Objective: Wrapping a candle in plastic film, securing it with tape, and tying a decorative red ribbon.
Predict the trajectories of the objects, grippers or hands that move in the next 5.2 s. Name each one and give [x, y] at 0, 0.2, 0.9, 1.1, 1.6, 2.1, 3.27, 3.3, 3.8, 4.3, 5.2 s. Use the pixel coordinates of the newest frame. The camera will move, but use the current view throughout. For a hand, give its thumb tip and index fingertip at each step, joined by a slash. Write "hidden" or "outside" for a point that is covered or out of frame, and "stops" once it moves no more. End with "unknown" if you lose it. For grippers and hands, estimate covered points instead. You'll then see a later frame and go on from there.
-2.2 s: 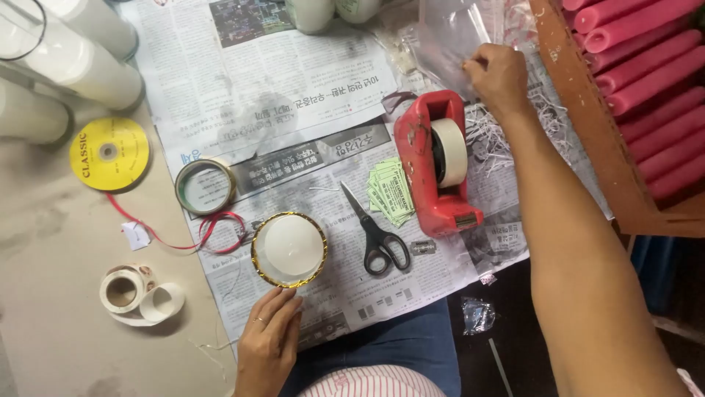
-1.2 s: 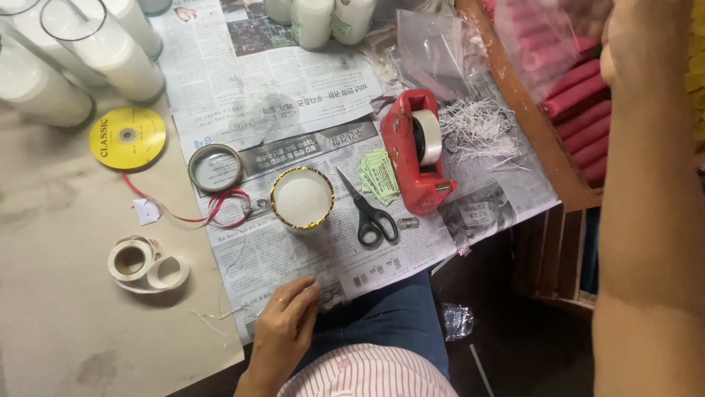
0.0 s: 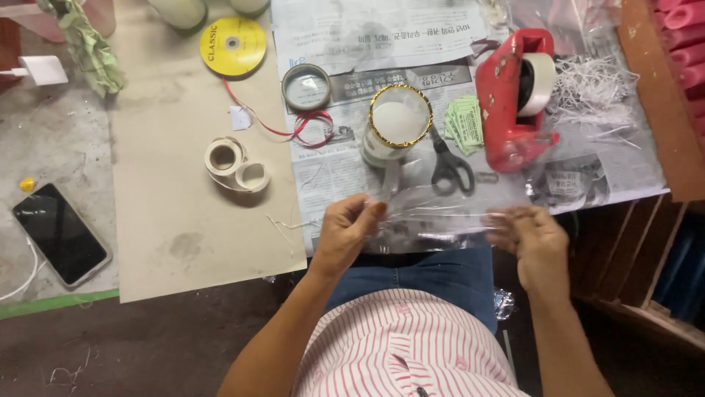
white glass candle with gold rim: [395, 125] [395, 125] [395, 125] [395, 125] [395, 125] [395, 125] [395, 125] [395, 125] [385, 121] [469, 138] [417, 160]
clear plastic wrapping film: [441, 215] [416, 217] [437, 208] [425, 224] [443, 186] [432, 189] [397, 211] [396, 210] [338, 189] [363, 170] [374, 172]
left hand: [384, 206]/[383, 219] [398, 235]/[374, 244] [424, 233]/[424, 234] [448, 254]/[450, 256] [426, 212]/[395, 210] [409, 187]/[393, 184] [377, 229]/[393, 227] [373, 224]/[389, 219] [306, 205]/[322, 169] [326, 176]/[341, 138] [372, 176]/[383, 129]
right hand: [521, 213]/[517, 210] [461, 244]/[466, 223] [440, 206]/[444, 205] [434, 213]/[443, 206] [433, 210]/[436, 211] [391, 248]/[403, 245] [424, 222]/[417, 182] [418, 220]/[413, 180] [371, 154]/[376, 77] [498, 140]/[524, 106] [413, 188]/[444, 128]

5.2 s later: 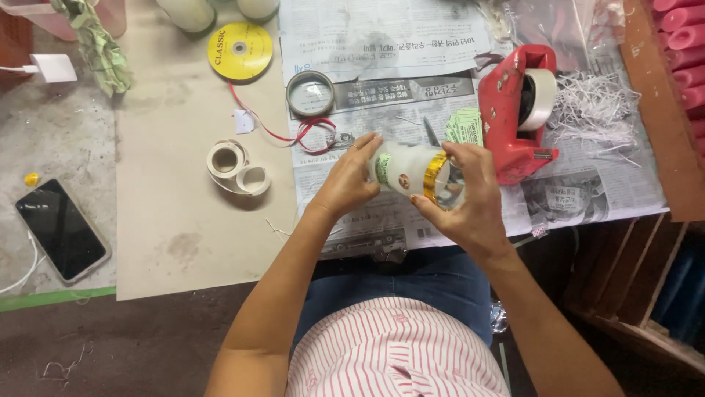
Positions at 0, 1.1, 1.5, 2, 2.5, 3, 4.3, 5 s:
white glass candle with gold rim: [414, 173] [399, 145] [399, 145] [399, 145] [399, 145] [399, 145] [387, 137] [369, 135]
clear plastic wrapping film: [372, 182] [358, 169] [394, 173] [399, 173] [402, 134] [398, 122] [410, 121] [374, 121]
left hand: [370, 186]/[383, 139] [300, 172]/[300, 155] [359, 166]/[359, 159] [364, 164]/[365, 163] [359, 112]/[357, 111] [330, 63]/[330, 61] [401, 51]/[383, 85] [369, 13]/[365, 54]
right hand: [410, 200]/[442, 142] [422, 149]/[436, 101] [421, 159]/[417, 159] [420, 154]/[421, 152] [455, 107]/[451, 100] [481, 92]/[472, 86] [429, 190]/[431, 171] [430, 174]/[417, 167]

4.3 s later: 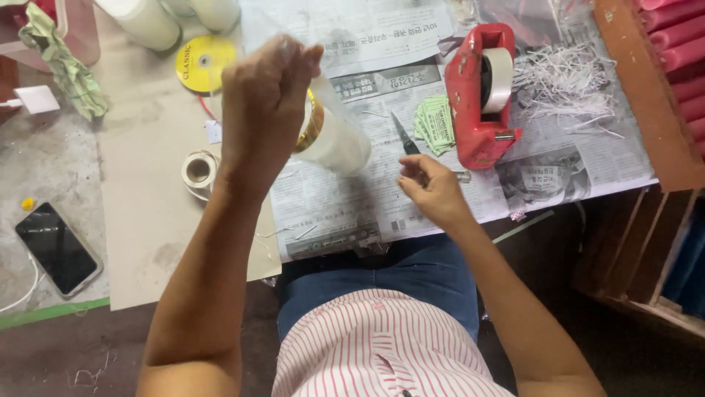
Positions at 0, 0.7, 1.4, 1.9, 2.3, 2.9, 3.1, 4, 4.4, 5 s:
white glass candle with gold rim: [327, 132] [318, 131] [350, 172] [356, 173] [353, 173] [355, 174] stops
clear plastic wrapping film: [323, 116] [306, 118] [326, 172] [329, 172] stops
left hand: [316, 46]/[308, 81] [255, 14]/[272, 54] [237, 151]/[249, 164] [259, 211]/[259, 203] [249, 163]/[245, 177] [234, 157]/[210, 138] [321, 173]/[312, 158] [321, 173]/[315, 178] [318, 173]/[312, 178] [315, 176]/[310, 181]
right hand: [399, 180]/[400, 161] [395, 164]/[382, 159] [433, 151]/[430, 152] [438, 147]/[435, 148] [436, 149]/[435, 151] [436, 149]/[434, 152] [437, 151]/[435, 152] [399, 168]/[398, 149] [388, 166]/[390, 161] [391, 179]/[389, 157]

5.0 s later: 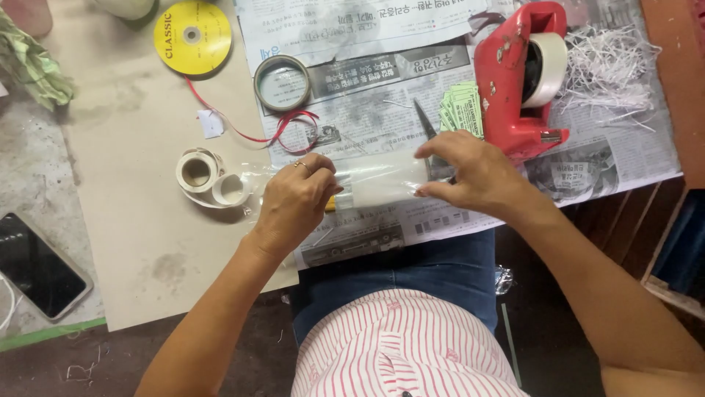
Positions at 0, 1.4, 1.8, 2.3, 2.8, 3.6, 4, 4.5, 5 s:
white glass candle with gold rim: [376, 182] [383, 177] [382, 180] [382, 166] stops
clear plastic wrapping film: [358, 182] [366, 180] [368, 185] [368, 171] stops
left hand: [334, 181]/[329, 188] [343, 194]/[352, 172] [342, 217]/[349, 168] [339, 203]/[348, 155] [340, 201]/[347, 153] [337, 201]/[351, 150] [336, 198]/[347, 149] [339, 200]/[350, 152] [342, 202]/[349, 151]
right hand: [421, 186]/[419, 161] [445, 158]/[445, 161] [503, 132]/[495, 138] [555, 123]/[552, 118] [523, 164]/[530, 170] [414, 149]/[420, 136] [406, 120]/[409, 103] [555, 123]/[550, 121] [548, 159]/[548, 160]

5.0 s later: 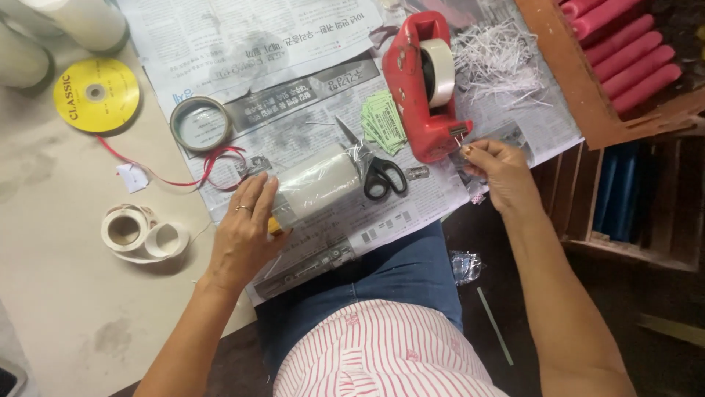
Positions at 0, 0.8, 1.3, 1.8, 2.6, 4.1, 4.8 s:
white glass candle with gold rim: [314, 186] [307, 188] [304, 200] [322, 197] [307, 182] [311, 176] [306, 179]
clear plastic wrapping film: [303, 192] [291, 197] [291, 207] [311, 204] [305, 189] [311, 183] [306, 191]
left hand: [284, 228]/[275, 179] [290, 230]/[254, 181] [286, 232]/[257, 185] [343, 195]/[315, 167] [303, 183]/[293, 128] [319, 179]/[309, 165] [316, 173]/[308, 167]
right hand: [464, 149]/[465, 150] [273, 206]/[271, 193] [265, 165]/[261, 153] [322, 216]/[322, 217] [308, 223]/[330, 159] [468, 139]/[469, 143] [358, 190]/[349, 179]

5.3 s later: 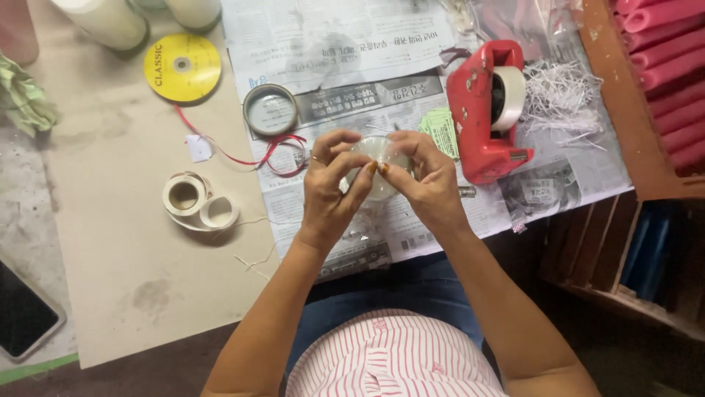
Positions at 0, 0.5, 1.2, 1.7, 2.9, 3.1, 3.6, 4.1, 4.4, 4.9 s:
white glass candle with gold rim: [376, 169] [378, 174] [382, 177] [376, 176] [398, 228] [382, 172] [385, 175] [374, 186] stops
clear plastic wrapping film: [373, 179] [377, 184] [382, 188] [375, 189] [389, 211] [370, 167] [389, 167] [391, 166] [380, 173] [396, 164]
left hand: [374, 167]/[372, 167] [374, 168]/[369, 169] [375, 168]/[371, 170] [336, 176]/[344, 142] [389, 201]/[399, 197] [412, 217]/[381, 171] [396, 212]/[363, 151] [395, 144]/[401, 145] [339, 172]/[350, 163] [219, 247]/[209, 238]
right hand: [379, 168]/[391, 143] [519, 117]/[518, 117] [506, 182]/[506, 184] [428, 192]/[416, 184] [435, 224]/[415, 210] [415, 211]/[429, 159] [544, 151]/[560, 123] [364, 174]/[378, 136] [371, 145]/[362, 140] [465, 247]/[484, 208]

